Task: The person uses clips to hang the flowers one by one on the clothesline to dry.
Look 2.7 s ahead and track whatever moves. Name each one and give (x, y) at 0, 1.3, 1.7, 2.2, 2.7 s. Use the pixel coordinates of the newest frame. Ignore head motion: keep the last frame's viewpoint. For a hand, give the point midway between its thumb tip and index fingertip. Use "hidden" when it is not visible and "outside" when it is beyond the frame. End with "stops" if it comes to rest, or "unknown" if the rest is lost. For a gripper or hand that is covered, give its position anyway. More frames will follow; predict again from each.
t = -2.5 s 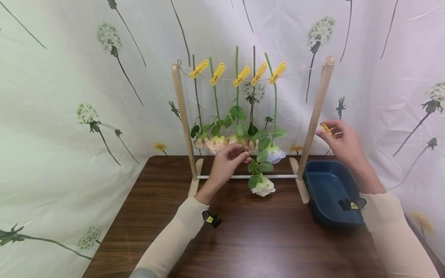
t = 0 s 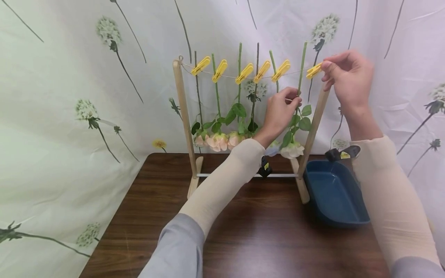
yellow clothespin: (315, 70) (307, 67) stops
left hand: (291, 96) (291, 92) (287, 93) (269, 104) (240, 125)
right hand: (313, 62) (300, 60) (308, 59) (302, 84) (293, 117)

